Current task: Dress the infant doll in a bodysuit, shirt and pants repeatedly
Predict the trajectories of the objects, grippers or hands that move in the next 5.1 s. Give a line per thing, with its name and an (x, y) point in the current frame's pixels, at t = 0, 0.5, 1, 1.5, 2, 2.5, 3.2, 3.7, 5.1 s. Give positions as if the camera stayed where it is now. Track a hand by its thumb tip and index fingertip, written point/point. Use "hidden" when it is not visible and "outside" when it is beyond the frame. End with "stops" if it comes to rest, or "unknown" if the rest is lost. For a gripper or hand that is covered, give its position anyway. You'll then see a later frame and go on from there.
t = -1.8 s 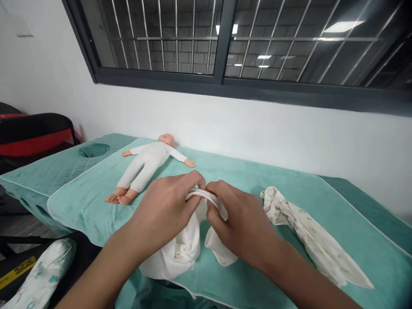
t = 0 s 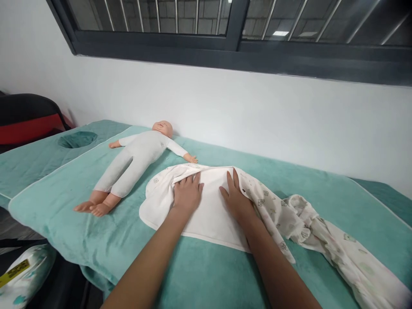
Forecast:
white printed baby shirt: (211, 206) (204, 208) (200, 206) (203, 206) (203, 208) (203, 206) (207, 206) (204, 206) (178, 191)
left hand: (201, 184)/(198, 173) (182, 182)/(186, 176) (146, 173)/(149, 168) (162, 181)/(165, 180) (161, 181)/(163, 184) (159, 179)/(161, 182) (158, 178)/(162, 180) (158, 177)/(162, 180) (130, 150)/(135, 156)
right hand: (223, 188)/(228, 174) (213, 197)/(212, 186) (188, 193)/(191, 179) (182, 198)/(187, 181) (219, 191)/(217, 183) (213, 200)/(220, 185) (177, 233)/(184, 203) (190, 234)/(184, 234) unknown

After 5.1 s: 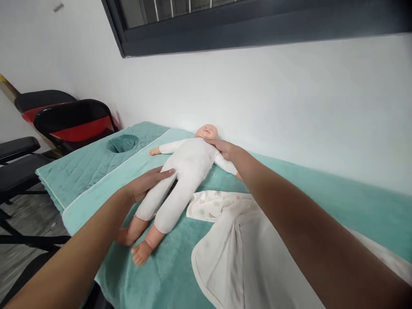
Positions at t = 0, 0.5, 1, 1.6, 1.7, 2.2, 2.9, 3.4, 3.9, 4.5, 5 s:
infant doll in white bodysuit: (187, 165) (236, 173) outside outside outside outside outside outside (318, 297) (305, 291) (289, 261)
white printed baby shirt: (248, 247) (248, 247) (248, 247) (222, 269) (218, 267) (245, 272) (248, 276) (253, 260) (254, 265) outside outside
left hand: (178, 170)/(181, 174) (219, 202)/(217, 166) outside (267, 251)/(269, 245) (260, 251)/(268, 240) (239, 222)/(234, 214) (230, 221)/(229, 219) (242, 220)/(237, 218) (253, 213)/(250, 219) outside unknown

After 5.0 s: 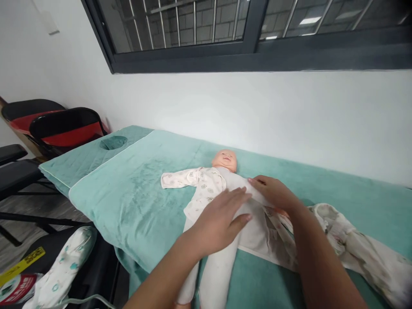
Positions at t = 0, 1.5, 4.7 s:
infant doll in white bodysuit: (219, 196) (220, 210) (214, 201)
white printed baby shirt: (206, 191) (208, 199) (205, 186)
left hand: (248, 216)/(254, 196) (192, 238)/(196, 234) (255, 182)/(251, 178)
right hand: (250, 179)/(253, 189) (228, 172)/(223, 168) (252, 196)/(255, 198)

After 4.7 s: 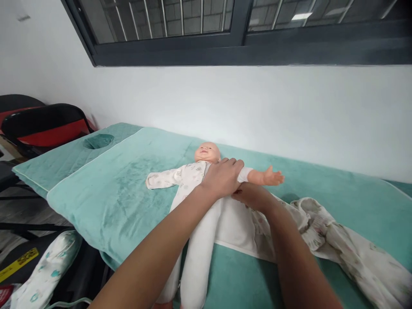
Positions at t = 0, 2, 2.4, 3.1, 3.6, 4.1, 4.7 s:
infant doll in white bodysuit: (201, 199) (200, 199) (199, 208) stops
white printed baby shirt: (192, 185) (198, 191) (204, 200) (206, 200) (213, 197) (213, 200) (207, 200)
white printed baby pants: (351, 249) (351, 249) (351, 249) (351, 249) (351, 249) (351, 249) (331, 240)
left hand: (240, 179)/(237, 175) (237, 188)/(240, 175) (211, 170)/(222, 168) (212, 173)/(215, 169) (209, 168)/(214, 166) (206, 166)/(210, 163) (201, 205)/(202, 194)
right hand: (238, 193)/(242, 195) (264, 183)/(258, 174) (233, 207)/(226, 187) (211, 233)/(223, 223) (208, 223)/(221, 233) (234, 191)/(235, 201) (308, 238)/(314, 239)

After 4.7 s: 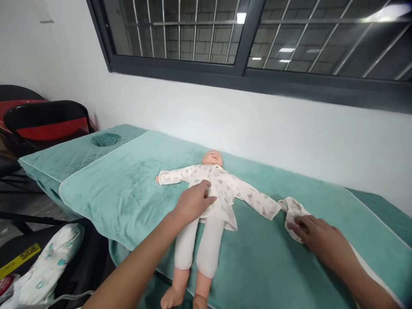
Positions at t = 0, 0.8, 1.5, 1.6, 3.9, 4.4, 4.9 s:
white printed baby pants: (304, 223) (226, 271) (201, 254) (206, 250) (199, 243) (199, 243) (199, 255)
left hand: (211, 195)/(211, 187) (224, 213)/(218, 208) (205, 201)/(200, 187) (200, 197)/(194, 197) unknown
right hand: (289, 224)/(293, 226) (218, 194)/(224, 202) (198, 186)/(198, 199) (201, 204)/(208, 215) unknown

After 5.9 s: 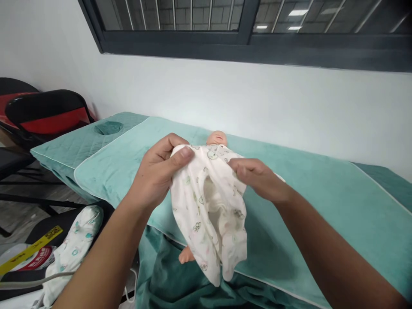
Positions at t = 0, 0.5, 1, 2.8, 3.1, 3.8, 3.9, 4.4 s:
white printed baby pants: (211, 206) (220, 208) (221, 201) hidden (216, 271) (212, 232) (213, 228) (215, 218)
left hand: (193, 148)/(187, 160) (219, 147)/(218, 160) (227, 175)/(229, 170) unknown
right hand: (235, 170)/(241, 184) (220, 188)/(215, 176) (233, 151)/(219, 159) unknown

